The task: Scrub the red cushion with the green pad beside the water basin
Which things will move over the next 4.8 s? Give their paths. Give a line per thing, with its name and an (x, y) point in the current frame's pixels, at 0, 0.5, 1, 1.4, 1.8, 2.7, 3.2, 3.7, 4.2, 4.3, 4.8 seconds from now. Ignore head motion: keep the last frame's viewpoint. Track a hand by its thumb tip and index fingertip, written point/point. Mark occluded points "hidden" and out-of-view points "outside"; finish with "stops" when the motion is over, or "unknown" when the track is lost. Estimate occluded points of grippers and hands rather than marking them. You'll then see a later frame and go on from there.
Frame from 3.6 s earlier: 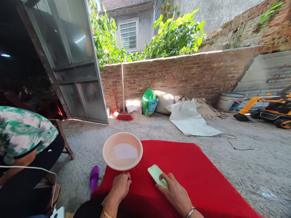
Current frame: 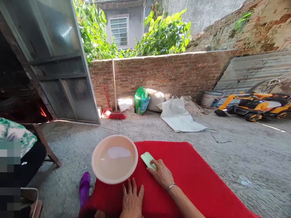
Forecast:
light green scrubbing pad: (149, 161) (149, 154) (179, 163) (168, 168) (162, 177) (170, 188) (168, 188) (185, 192) (209, 207) (206, 207) outside
left hand: outside/(142, 185) outside/(142, 186) outside/(142, 185) outside/(140, 183) outside/(139, 183) (138, 215)/(136, 182) stops
right hand: (150, 167)/(150, 164) (148, 159)/(149, 157) (174, 167)/(175, 166) (168, 173)/(168, 171) (163, 185)/(163, 181) (172, 200)/(171, 195) (170, 197)/(169, 192) (186, 202)/(186, 198) (207, 212)/(209, 210) (204, 216)/(205, 211) outside

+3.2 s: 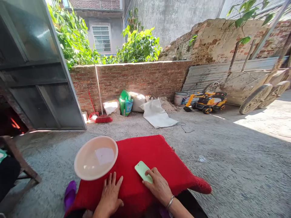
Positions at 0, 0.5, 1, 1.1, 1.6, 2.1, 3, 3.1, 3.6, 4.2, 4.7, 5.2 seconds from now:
light green scrubbing pad: (144, 173) (156, 172) (171, 179) (169, 179) (170, 188) (175, 182) (153, 184) (137, 193) (149, 188) (167, 176) (164, 170) (168, 165)
left hand: (119, 204)/(120, 176) (120, 204)/(120, 176) (121, 204)/(121, 176) (121, 204)/(121, 176) (120, 204)/(121, 176) (116, 204)/(120, 177) (111, 203)/(114, 176) (107, 206)/(111, 178) (107, 206)/(110, 180) (108, 205)/(113, 180) (127, 198)/(130, 176) (132, 205)/(132, 180)
right hand: (145, 180)/(145, 176) (156, 180)/(157, 177) (169, 183)/(171, 181) (167, 186)/(168, 183) (172, 196)/(172, 194) (177, 189)/(177, 187) (156, 193)/(155, 188) (141, 204)/(139, 197) (149, 197)/(149, 193) (168, 184)/(168, 180) (166, 177)/(166, 174) unknown

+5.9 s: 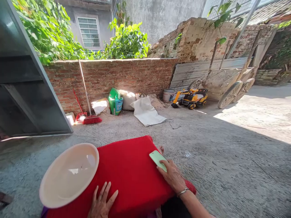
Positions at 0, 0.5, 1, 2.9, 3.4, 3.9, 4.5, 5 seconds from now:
light green scrubbing pad: (159, 161) (160, 157) (149, 152) hidden (171, 200) (197, 198) (191, 200) (169, 198)
left hand: (114, 217)/(116, 191) outside/(118, 191) outside/(119, 190) outside/(117, 189) (116, 212)/(117, 187) (117, 213)/(118, 187) (118, 215)/(118, 187) (118, 215)/(118, 187)
right hand: (159, 166)/(158, 162) (161, 161)/(160, 158) (148, 157)/(148, 153) unknown

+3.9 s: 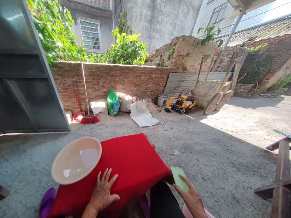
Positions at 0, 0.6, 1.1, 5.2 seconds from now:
light green scrubbing pad: (180, 180) (176, 182) (159, 182) (117, 163)
right hand: (175, 182)/(177, 175) (170, 184)/(174, 177) (157, 189)/(157, 177) (117, 169)/(115, 162)

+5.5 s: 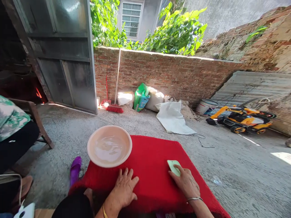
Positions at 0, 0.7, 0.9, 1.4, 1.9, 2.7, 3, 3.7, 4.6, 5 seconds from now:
light green scrubbing pad: (175, 168) (179, 172) (151, 170) (185, 176) (176, 174) (121, 172) (136, 168) (142, 170) (142, 177) (133, 179)
left hand: (137, 199)/(138, 178) (132, 196)/(134, 177) (130, 195)/(133, 177) (131, 195)/(133, 177) (132, 195)/(134, 177) (106, 183)/(111, 173) (109, 182)/(113, 172) (120, 190)/(121, 171) (117, 193)/(122, 171) (116, 192)/(121, 171)
right hand: (170, 169)/(171, 164) (175, 174)/(176, 168) (150, 177)/(148, 167) (182, 179)/(181, 172) (174, 179)/(174, 172) (122, 180)/(120, 171) (135, 174)/(134, 167) (140, 177)/(139, 169) (141, 186)/(139, 177) (133, 189)/(132, 180)

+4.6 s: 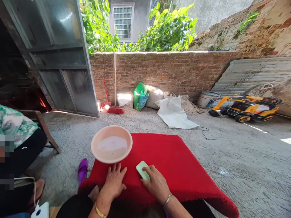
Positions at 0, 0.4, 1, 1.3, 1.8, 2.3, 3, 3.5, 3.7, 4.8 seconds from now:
light green scrubbing pad: (144, 171) (136, 174) (143, 172) (160, 169) (157, 170) (160, 172) (183, 176) (181, 180) (145, 191) (147, 165)
right hand: (144, 179)/(141, 171) (137, 183)/(135, 175) (143, 179)/(141, 172) (158, 174)/(157, 168) (156, 176)/(155, 169) (159, 178)/(158, 171) (180, 180)/(179, 174) (176, 185)/(178, 176) (146, 201)/(141, 180) (146, 173)/(145, 164)

